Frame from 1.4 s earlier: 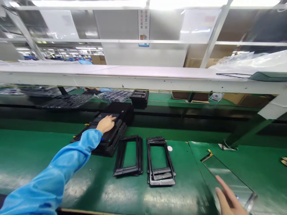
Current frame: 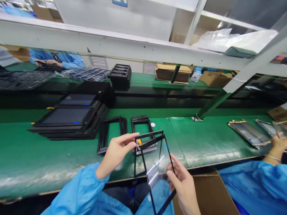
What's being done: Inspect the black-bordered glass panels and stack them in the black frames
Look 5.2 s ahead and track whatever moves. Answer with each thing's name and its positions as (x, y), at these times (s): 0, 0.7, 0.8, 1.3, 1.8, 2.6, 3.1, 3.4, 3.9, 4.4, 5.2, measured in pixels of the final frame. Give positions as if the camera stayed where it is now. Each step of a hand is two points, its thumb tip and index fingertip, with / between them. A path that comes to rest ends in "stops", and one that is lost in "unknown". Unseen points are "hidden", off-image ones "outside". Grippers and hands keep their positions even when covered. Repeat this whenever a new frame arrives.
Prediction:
black-bordered glass panel: (159, 174) (143, 168) (142, 166) (141, 162) (142, 158) (154, 167) (150, 160) (155, 160) (151, 160) (151, 167) (158, 169)
black plastic frame: (149, 155) (147, 166) (150, 168) (151, 168) (151, 165) (147, 177) (146, 168) (147, 170) (144, 170) (144, 179) (148, 177)
left hand: (138, 143)/(139, 134) (136, 148)/(137, 138) (136, 148)/(137, 138) (137, 147)/(137, 137) (137, 145)/(137, 137) (135, 154)/(135, 148) (137, 152)/(135, 147) (138, 151)/(133, 146) (135, 153)/(133, 139) (149, 165)/(157, 159) (143, 163)/(145, 147)
right hand: (168, 168)/(170, 155) (162, 168)/(168, 156) (161, 168)/(167, 156) (160, 168)/(166, 156) (161, 169)/(166, 156) (162, 151)/(160, 151) (174, 154)/(167, 161) (176, 155)/(170, 166) (170, 159)/(168, 157) (158, 164)/(155, 152) (160, 157)/(154, 163)

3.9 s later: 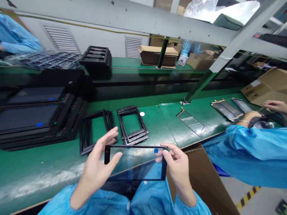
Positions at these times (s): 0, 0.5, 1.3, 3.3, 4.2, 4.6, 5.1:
black-bordered glass panel: (135, 163) (136, 173) (142, 169) (24, 69) hidden hidden hidden
black plastic frame: (135, 163) (136, 173) (142, 169) (24, 69) hidden hidden hidden
black-bordered glass panel: (190, 122) (190, 122) (190, 122) (190, 122) (190, 122) (190, 122) (182, 132)
left hand: (123, 148)/(119, 133) (140, 158)/(148, 149) (133, 156)/(135, 139) (19, 58)/(14, 60) unknown
right hand: (162, 147)/(160, 145) (150, 155)/(145, 143) (151, 147)/(145, 154) unknown

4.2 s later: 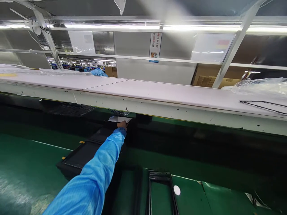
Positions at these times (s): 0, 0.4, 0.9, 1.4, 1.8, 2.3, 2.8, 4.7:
black plastic frame: (161, 197) (161, 197) (165, 205) (167, 204) outside outside outside outside

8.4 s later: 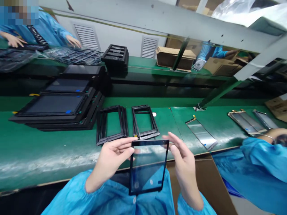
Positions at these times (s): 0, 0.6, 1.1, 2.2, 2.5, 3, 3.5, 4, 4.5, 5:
black-bordered glass panel: (149, 167) (148, 171) (156, 163) (148, 171) (145, 162) (141, 164) (144, 166) (137, 169) (144, 177) (151, 173)
black plastic frame: (148, 167) (148, 171) (156, 163) (148, 171) (145, 162) (141, 164) (144, 166) (137, 169) (144, 177) (151, 173)
left hand: (137, 147)/(137, 139) (138, 148)/(138, 140) (136, 148)/(139, 148) (142, 160)/(148, 141) (129, 149)/(130, 139) (127, 150)/(124, 139) (133, 149)/(134, 133) (145, 157)/(153, 153) (140, 152)/(144, 148) (146, 163)/(150, 144)
right hand: (171, 145)/(168, 136) (166, 146)/(164, 143) (172, 145)/(173, 141) (155, 150)/(152, 139) (177, 144)/(169, 147) (172, 145)/(168, 154) (167, 153)/(165, 151) (159, 155)/(154, 149) (169, 147)/(159, 156) (158, 151)/(155, 147)

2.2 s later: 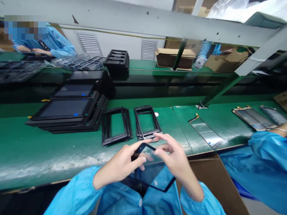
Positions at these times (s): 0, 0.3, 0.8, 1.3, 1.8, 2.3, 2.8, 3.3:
black-bordered glass panel: (152, 167) (149, 159) (145, 161) (148, 163) (142, 165) (148, 173) (155, 170) (152, 161)
black plastic frame: (152, 167) (149, 159) (145, 161) (148, 163) (142, 165) (148, 173) (155, 170) (152, 161)
left hand: (146, 157)/(151, 140) (133, 147)/(133, 138) (131, 148)/(128, 138) (137, 147)/(137, 131) (148, 154)/(156, 151) (143, 150)/(147, 147) (150, 160)/(153, 142) (139, 144)/(135, 138)
right hand: (158, 147)/(155, 137) (180, 141)/(172, 145) (174, 142)/(171, 151) (170, 150)/(168, 148) (162, 152)/(157, 147) (172, 143)/(162, 154) (161, 148)/(158, 145) (176, 149)/(174, 146)

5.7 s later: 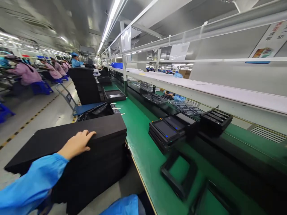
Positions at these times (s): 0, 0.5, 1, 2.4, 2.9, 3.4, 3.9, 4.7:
black foam sheet: (70, 139) (83, 130) (175, 124) (184, 131) stops
black plastic frame: (213, 204) (213, 204) (213, 204) (217, 206) (230, 213) outside outside outside
left hand: (96, 143)/(101, 135) (104, 133)/(108, 129) (186, 124)/(186, 119) (213, 179)/(212, 173) (227, 183)/(224, 180) (214, 209)/(224, 202) outside/(224, 209) outside/(220, 207)

